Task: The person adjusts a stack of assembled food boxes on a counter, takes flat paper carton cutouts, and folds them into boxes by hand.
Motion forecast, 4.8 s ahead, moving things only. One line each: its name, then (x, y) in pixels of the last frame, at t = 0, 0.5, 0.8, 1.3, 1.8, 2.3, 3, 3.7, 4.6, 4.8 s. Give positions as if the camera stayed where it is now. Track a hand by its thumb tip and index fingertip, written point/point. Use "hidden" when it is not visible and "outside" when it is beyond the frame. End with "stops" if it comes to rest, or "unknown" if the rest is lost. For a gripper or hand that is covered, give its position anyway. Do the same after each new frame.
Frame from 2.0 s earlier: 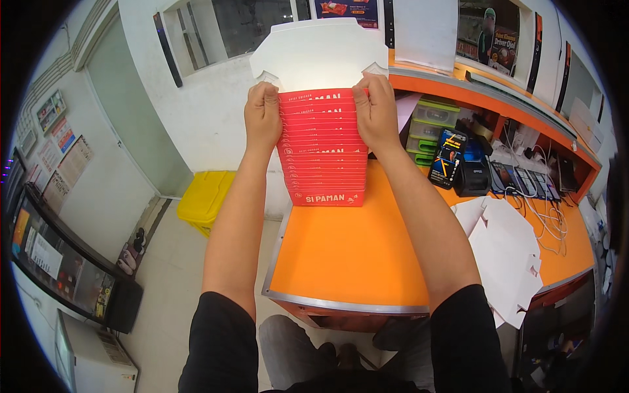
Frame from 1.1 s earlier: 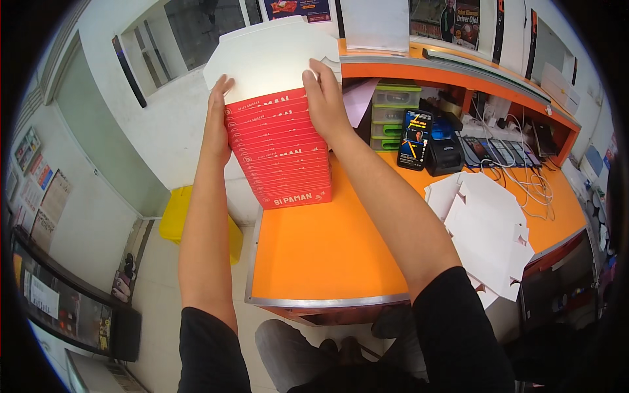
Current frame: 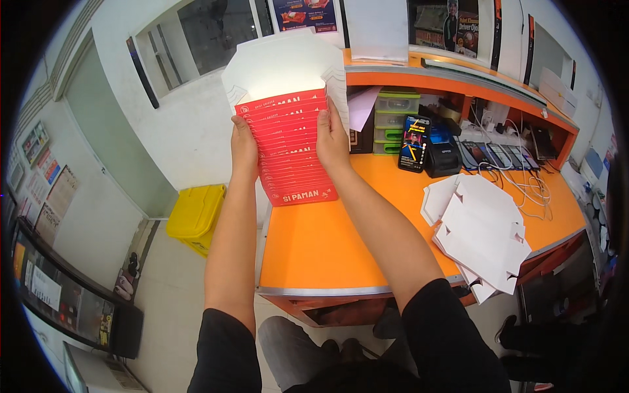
stack of red food boxes: (290, 136) (293, 135) (290, 136) (294, 136) (290, 137) (283, 118) (262, 125) (273, 117) (269, 126) (275, 124)
left hand: (232, 114)/(255, 111) (250, 152)/(255, 139) (244, 165)/(258, 151) (298, 185)/(269, 158) (299, 203)/(277, 165) (270, 200)/(230, 167) (254, 219)/(212, 185) (263, 217)/(213, 181) (228, 211)/(219, 196) (222, 203)/(216, 186)
right hand: (321, 109)/(329, 97) (331, 148)/(341, 136) (328, 160)/(341, 142) (334, 160)/(338, 144) (312, 182)/(336, 148) (303, 174)/(308, 156) (298, 178)/(297, 160) (316, 171)/(309, 152) stops

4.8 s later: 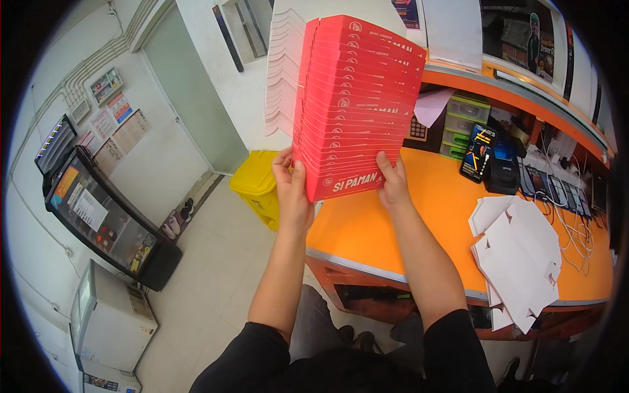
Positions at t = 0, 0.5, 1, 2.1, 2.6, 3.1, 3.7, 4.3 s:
stack of red food boxes: (349, 103) (331, 111) (333, 110) (336, 112) (335, 114) (340, 112) (359, 123) (372, 118)
left hand: (289, 160)/(287, 147) (324, 176)/(284, 140) (329, 182)/(285, 142) (326, 180)/(291, 140) (327, 181)/(287, 141) (312, 162)/(303, 133) (335, 152)/(335, 140) (347, 151)/(341, 133)
right hand: (379, 152)/(376, 138) (369, 155)/(368, 142) (368, 154)/(368, 139) (371, 154)/(372, 140) (372, 153)/(370, 142) (371, 156)/(382, 137) (380, 162)/(402, 148) (376, 170)/(409, 146)

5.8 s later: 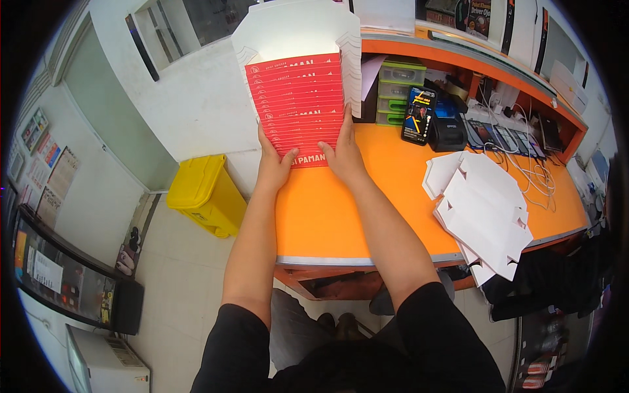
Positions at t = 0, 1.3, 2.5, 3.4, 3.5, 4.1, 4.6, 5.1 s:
red and white paper carton: (486, 212) (486, 212) (487, 212) (495, 213) (497, 213) (537, 191) (336, 264) (304, 256)
left hand: (295, 148)/(262, 120) (300, 156)/(270, 126) (299, 149)/(264, 129) (297, 218)/(270, 183) (296, 219)/(271, 185) (296, 222)/(282, 195) (297, 292)/(317, 266) (292, 289)/(296, 269)
right hand: (321, 141)/(351, 105) (318, 143)/(355, 116) (442, 227)/(452, 200) (471, 214)/(472, 215) (476, 212)/(478, 214) (552, 249)/(551, 237) (369, 329)/(356, 324) (344, 344)/(337, 325)

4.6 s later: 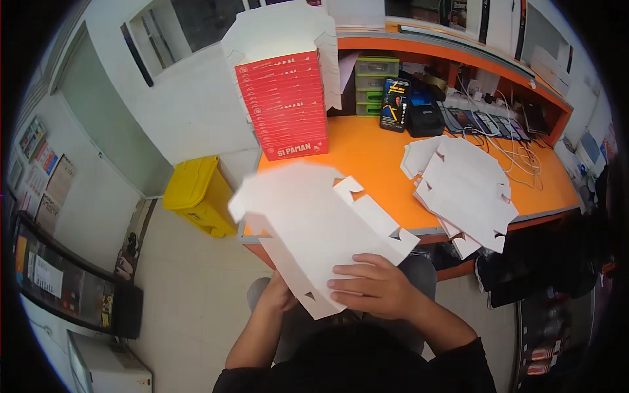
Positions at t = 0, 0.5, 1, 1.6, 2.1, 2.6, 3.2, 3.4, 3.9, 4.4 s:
red and white paper carton: (314, 231) (287, 229) (290, 232) (271, 228) (260, 226) (250, 224) (312, 185) (327, 189) (328, 201) (326, 213)
left hand: (284, 267)/(303, 245) (280, 265)/(284, 249) (294, 280)/(297, 263) (270, 263)/(275, 247) (299, 277)/(293, 261) (321, 300)/(299, 268) (321, 273)/(276, 235) (316, 271)/(273, 228) (314, 269)/(270, 228) (312, 270)/(267, 234)
right hand: (352, 298)/(339, 292) (332, 318)/(323, 298) (325, 333)/(314, 305) (331, 309)/(326, 299) (321, 282)/(324, 278) (316, 284)/(320, 280) (310, 289)/(319, 258) (316, 266)/(316, 247) (314, 253)/(315, 239) (304, 269)/(305, 253)

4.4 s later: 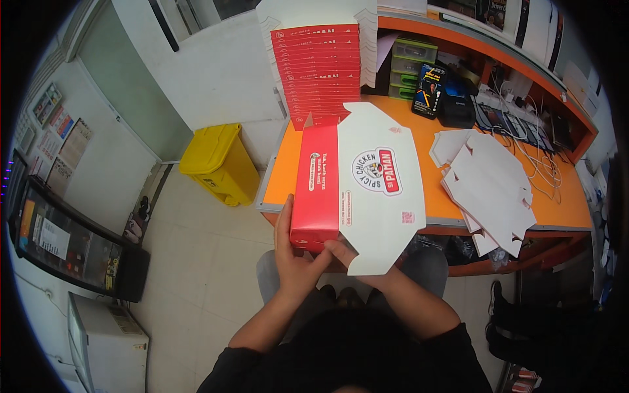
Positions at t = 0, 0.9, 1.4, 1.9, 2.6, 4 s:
red and white paper carton: (354, 187) (355, 188) (346, 194) (297, 207) (322, 266) (317, 267)
left hand: (330, 245)/(289, 203) (331, 241)/(289, 215) (326, 244)/(291, 222) (273, 265)/(288, 236) (316, 269)/(325, 260) (294, 256)/(304, 257)
right hand: (324, 243)/(326, 226) (321, 244)/(321, 236) (311, 257)/(310, 238) (354, 222)/(390, 183) (352, 272)/(345, 256) (340, 282)/(335, 266)

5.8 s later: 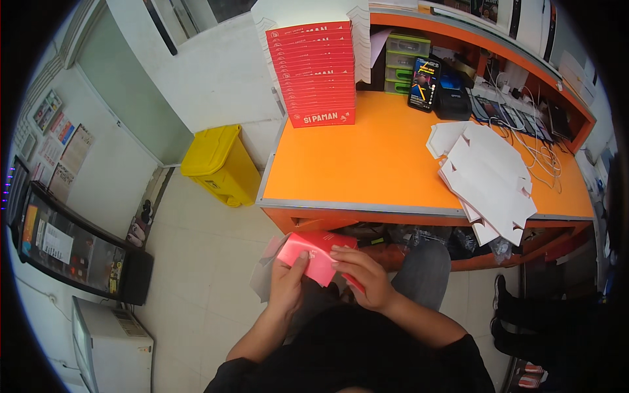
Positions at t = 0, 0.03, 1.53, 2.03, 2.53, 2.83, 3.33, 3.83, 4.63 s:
red and white paper carton: (313, 257) (312, 258) (314, 263) (316, 263) (342, 280) (354, 285) (355, 295) (352, 293) (349, 297)
left hand: (303, 251)/(306, 239) (304, 252)/(307, 241) (314, 258)/(325, 249) (325, 261)/(334, 250) (337, 287)/(346, 287) (349, 292)/(352, 295) (354, 296)/(354, 299) (353, 294)/(352, 298) (350, 301)/(346, 304)
right hand: (342, 279)/(330, 268) (343, 278)/(332, 265) (328, 289)/(323, 261) (332, 279)/(331, 250) (369, 263)/(360, 255) (364, 279)/(359, 265) (362, 286)/(357, 278) (360, 288)/(355, 282) (357, 296)/(354, 291)

